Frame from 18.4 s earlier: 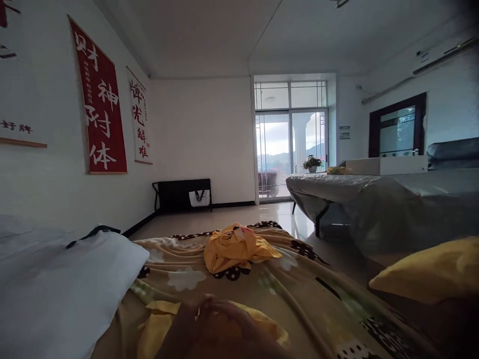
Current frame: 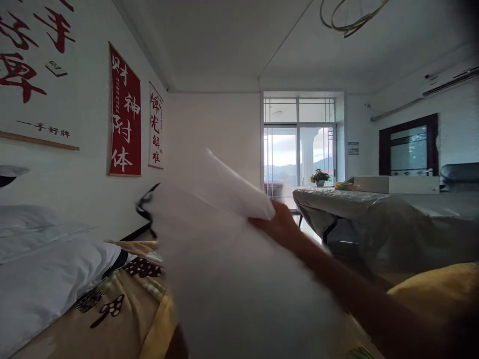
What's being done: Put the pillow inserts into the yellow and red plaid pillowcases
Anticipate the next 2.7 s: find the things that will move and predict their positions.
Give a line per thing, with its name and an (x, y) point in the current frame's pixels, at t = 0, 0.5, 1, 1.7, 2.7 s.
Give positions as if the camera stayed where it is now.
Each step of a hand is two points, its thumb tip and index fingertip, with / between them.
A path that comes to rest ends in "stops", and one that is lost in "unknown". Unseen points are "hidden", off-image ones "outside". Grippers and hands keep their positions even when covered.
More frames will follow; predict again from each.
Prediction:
white pillow insert: (239, 274) (345, 204) (313, 257) (294, 296) (304, 305)
right hand: (249, 219)/(251, 212) (352, 175)/(358, 171) (351, 215)/(342, 209) (319, 282)/(310, 276) unknown

